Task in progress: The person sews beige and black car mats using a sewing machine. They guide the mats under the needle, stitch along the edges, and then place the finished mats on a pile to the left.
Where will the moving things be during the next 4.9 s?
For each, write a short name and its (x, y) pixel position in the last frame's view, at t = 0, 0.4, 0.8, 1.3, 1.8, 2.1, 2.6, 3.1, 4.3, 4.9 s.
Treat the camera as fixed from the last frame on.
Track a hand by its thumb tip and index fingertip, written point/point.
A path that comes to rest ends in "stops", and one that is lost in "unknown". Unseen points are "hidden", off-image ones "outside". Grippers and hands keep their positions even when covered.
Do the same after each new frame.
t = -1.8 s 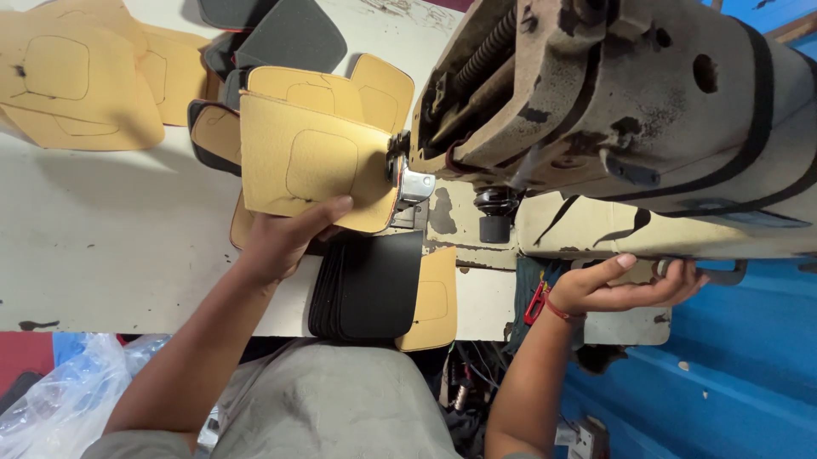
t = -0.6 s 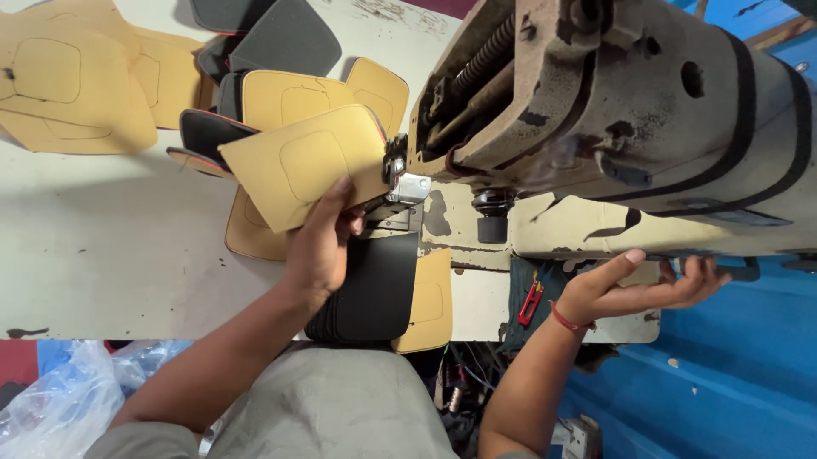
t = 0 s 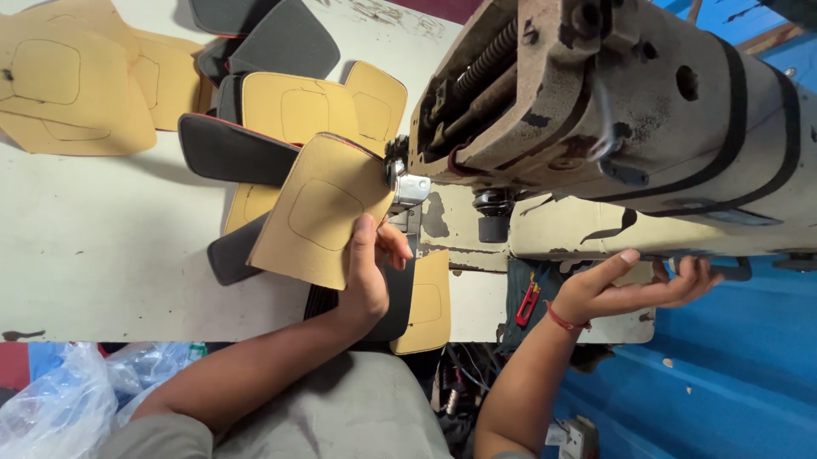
beige and black stitched mat: (322, 210) (340, 217) (340, 221) (341, 209) (343, 163) (343, 138) (345, 120) (328, 108) (305, 170) (305, 170)
beige mat panel with marked outline: (425, 302) (425, 302) (425, 302) (425, 302) (425, 302) (425, 302) (425, 302) (425, 302) (420, 291) (442, 279)
black mat panel: (389, 300) (389, 300) (389, 300) (389, 300) (389, 300) (389, 300) (389, 300) (389, 300) (383, 279) (386, 271)
left hand: (362, 221)/(396, 239) (421, 352)/(428, 331) (326, 218)/(299, 171) (337, 246)/(323, 197) (348, 197)/(332, 147) (346, 168)/(330, 118) (344, 150)/(328, 98) (327, 137)/(314, 74) (367, 285)/(378, 239) (355, 280)/(378, 239)
right hand: (637, 258)/(689, 255) (633, 253)/(689, 254) (393, 280)/(387, 260) (386, 268)/(381, 279) (405, 241)/(395, 244) (636, 272)/(665, 262) (629, 260)/(666, 254) (591, 253)/(621, 246) (429, 293)/(437, 288) (457, 280)/(455, 282)

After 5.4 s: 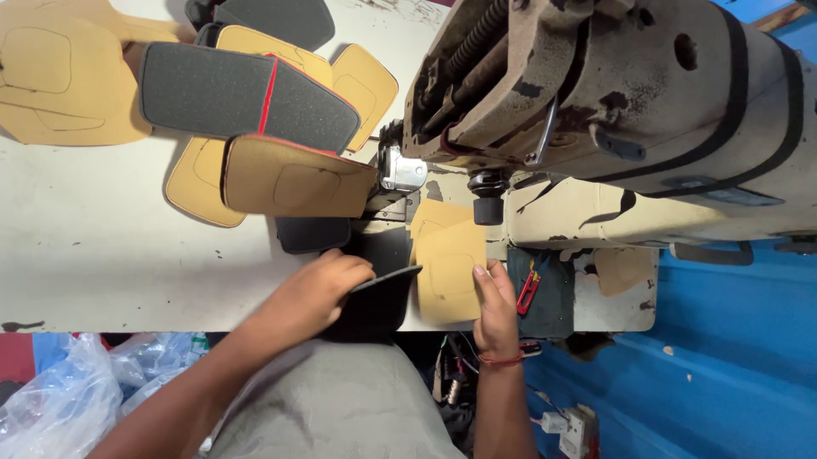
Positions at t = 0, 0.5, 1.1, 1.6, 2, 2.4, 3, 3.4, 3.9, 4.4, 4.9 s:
beige mat panel with marked outline: (449, 272) (478, 269) (362, 279) (350, 277) (344, 274) (330, 258) (332, 239) (331, 243) (331, 236) stops
black mat panel: (373, 288) (361, 281) (326, 237) hidden hidden hidden hidden hidden hidden hidden hidden
left hand: (344, 298)/(369, 276) (342, 258)/(350, 234) (315, 255)/(345, 248) (324, 264)/(344, 245) (316, 259)/(336, 240) (303, 240)/(323, 228) (309, 216)/(323, 192) (311, 221)/(327, 204) (311, 214)/(326, 198) (309, 208)/(326, 189) (310, 247)/(322, 218)
right hand: (480, 268)/(471, 262) (507, 270)/(506, 244) (404, 283)/(405, 275) (397, 283)/(397, 289) (388, 282)/(389, 287) (391, 266)/(396, 245) (386, 238)/(380, 252) (386, 240)/(382, 257) (605, 252)/(630, 241) (628, 250)/(664, 241) (376, 290)/(362, 285)

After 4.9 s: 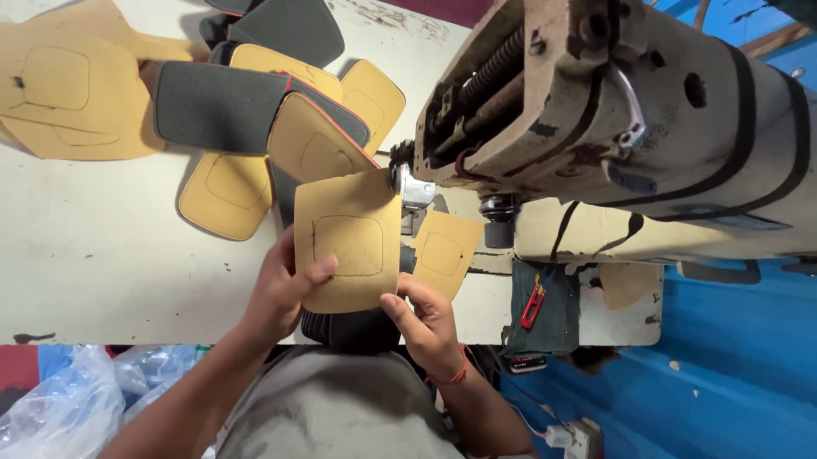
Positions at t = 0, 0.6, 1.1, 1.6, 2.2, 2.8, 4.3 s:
beige mat panel with marked outline: (347, 242) (351, 221) (350, 169) (344, 163) (338, 198) (339, 187) (340, 211)
left hand: (324, 254)/(334, 225) (331, 245)/(342, 214) (343, 182)/(353, 165) (343, 162)/(349, 146) (342, 207)/(348, 190) (367, 201)/(367, 187) (320, 218)/(294, 171)
right hand: (388, 297)/(373, 292) (394, 277)/(378, 277) (397, 221)/(381, 232) (364, 288)/(361, 290) (358, 296)/(358, 293) (361, 293)/(361, 291) (371, 284)/(362, 273)

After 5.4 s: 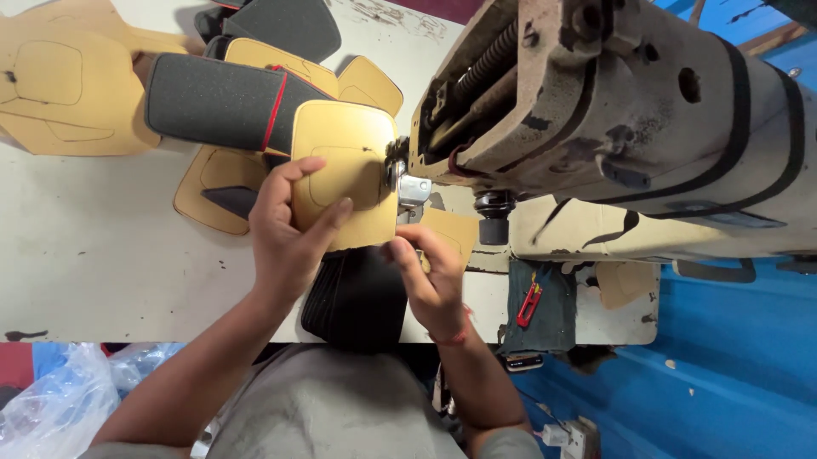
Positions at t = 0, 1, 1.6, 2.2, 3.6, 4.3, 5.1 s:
beige mat panel with marked outline: (343, 176) (315, 115) (337, 186) stops
beige mat panel with marked outline: (449, 242) (449, 242) (431, 250) (432, 251) (517, 279) (358, 277) (338, 252)
black mat panel: (370, 300) (370, 300) (369, 306) (374, 320) (361, 279) hidden hidden
left hand: (347, 205)/(320, 166) (336, 155)/(294, 103) (371, 292)/(361, 251) (382, 323)/(385, 292) (346, 262)/(347, 236) (338, 260)/(354, 239) (321, 229)/(332, 214)
right hand: (399, 242)/(386, 245) (521, 256)/(542, 249) (432, 258)/(459, 243) (435, 256)/(451, 237) (557, 281)/(539, 286) (396, 294)/(400, 281) (394, 260)/(386, 263)

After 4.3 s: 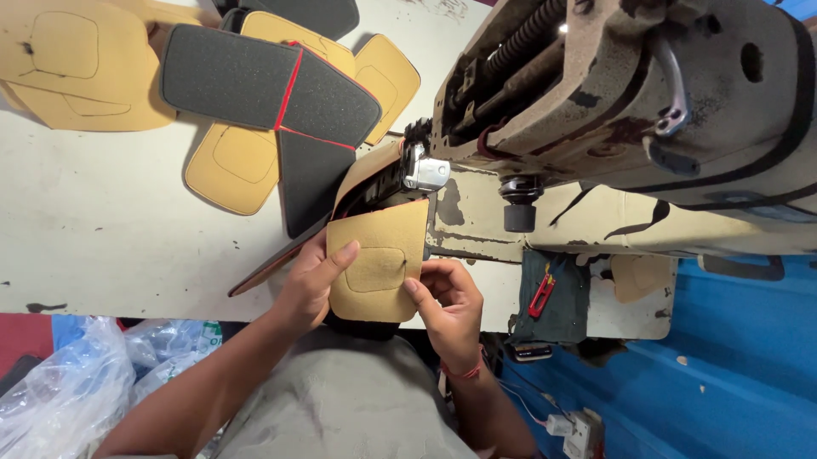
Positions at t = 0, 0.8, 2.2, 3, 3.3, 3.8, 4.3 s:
beige mat panel with marked outline: (375, 263) (357, 237) (357, 225) (364, 173) (364, 141) (350, 130) (345, 186)
left hand: (353, 246)/(369, 224) (338, 213)/(349, 198) (336, 230)/(351, 214) (354, 199)/(362, 172) (356, 161)/(362, 132) (353, 149)/(345, 133) (366, 215)/(366, 199)
right hand: (410, 283)/(416, 269) (411, 247)/(402, 250) (403, 279)/(391, 285) (412, 230)/(393, 238) (398, 245)/(383, 246) (382, 272)/(375, 270) (377, 277)/(372, 273)

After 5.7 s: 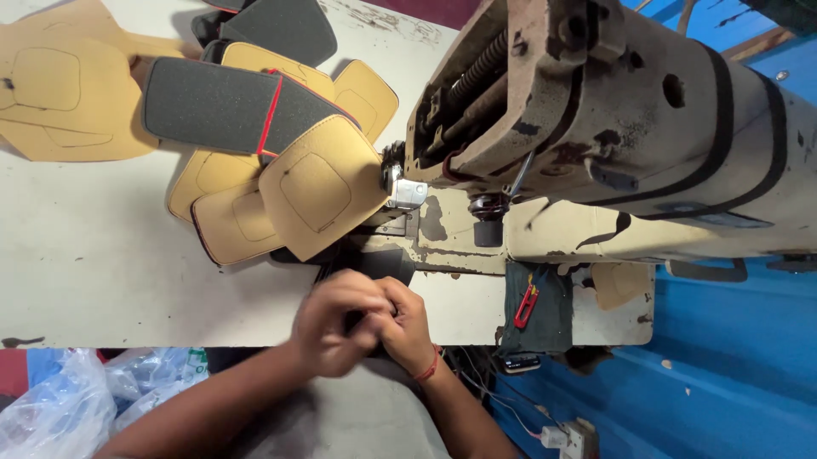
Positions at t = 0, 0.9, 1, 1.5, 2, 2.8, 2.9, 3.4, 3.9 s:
beige mat panel with marked outline: (323, 186) (333, 215) (335, 220) (335, 201) (333, 152) hidden hidden hidden hidden
black mat panel: hidden hidden hidden hidden hidden (317, 262) (337, 283) (341, 266) (335, 245)
left hand: (374, 312)/(370, 294) (307, 210)/(298, 181) (306, 223)/(301, 192) (330, 239)/(291, 186) (334, 184)/(295, 129) (271, 241)/(275, 241) (304, 262)/(300, 274) (316, 252)/(310, 263) (313, 224)/(307, 235)
right hand: (370, 311)/(368, 297) (360, 275)/(353, 283) (367, 278)/(356, 284) (382, 257)/(366, 258) (558, 269)/(585, 257) (640, 264)/(673, 259) stops

